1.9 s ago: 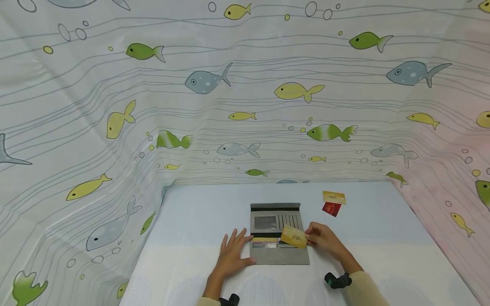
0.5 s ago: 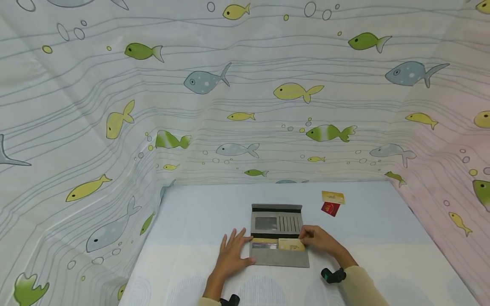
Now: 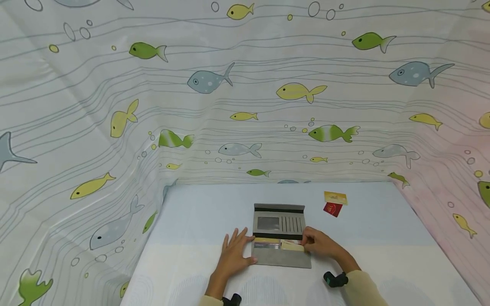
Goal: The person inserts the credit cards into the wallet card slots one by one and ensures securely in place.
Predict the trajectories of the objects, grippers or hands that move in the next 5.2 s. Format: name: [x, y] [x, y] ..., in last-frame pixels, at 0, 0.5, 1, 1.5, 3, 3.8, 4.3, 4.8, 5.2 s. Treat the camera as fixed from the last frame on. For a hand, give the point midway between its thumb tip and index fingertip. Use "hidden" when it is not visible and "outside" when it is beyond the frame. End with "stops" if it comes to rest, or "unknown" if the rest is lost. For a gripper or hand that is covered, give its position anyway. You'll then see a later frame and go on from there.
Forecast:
right hand: [300, 247] [292, 248] [288, 247] [287, 254] [309, 234] [346, 208] [339, 202] [336, 203] [336, 205]

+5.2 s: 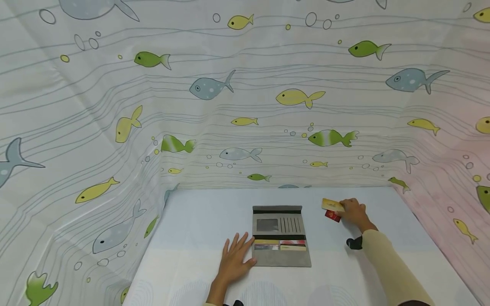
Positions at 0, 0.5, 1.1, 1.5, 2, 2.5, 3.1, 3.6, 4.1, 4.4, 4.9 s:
yellow credit card: [333, 206] [336, 208] [342, 204] [336, 204] [319, 220] [314, 223] [311, 222] [310, 221] [309, 223] [306, 225] [303, 225]
right hand: [336, 209] [339, 213] [346, 202] [342, 199] [324, 213] [316, 217] [313, 215] [311, 214] [314, 221] [310, 224] [302, 224]

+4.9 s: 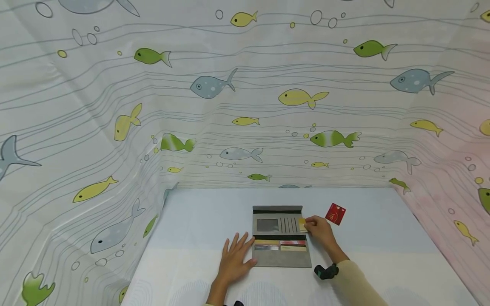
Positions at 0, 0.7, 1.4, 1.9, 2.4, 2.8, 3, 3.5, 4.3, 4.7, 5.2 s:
red credit card: [335, 213] [335, 213] [335, 213] [335, 213] [335, 213] [334, 216] [333, 215] [337, 219] [338, 222] [335, 225] [327, 226]
right hand: [302, 225] [300, 226] [300, 226] [303, 225] [327, 212] [332, 214] [333, 215] [337, 216] [345, 219] [343, 222] [333, 224]

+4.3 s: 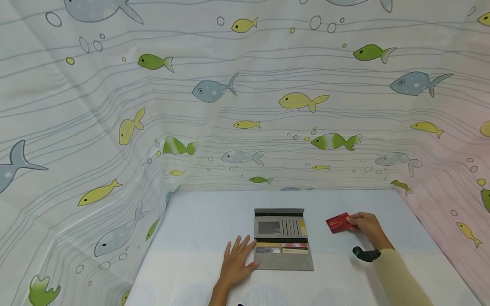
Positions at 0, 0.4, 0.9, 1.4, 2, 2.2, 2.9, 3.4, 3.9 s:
red credit card: [339, 223] [336, 225] [329, 226] [318, 227] [309, 227] [309, 226] [308, 227] [304, 228] [301, 227]
right hand: [346, 220] [345, 223] [335, 225] [325, 227] [314, 225] [313, 225] [311, 226] [304, 228] [300, 227]

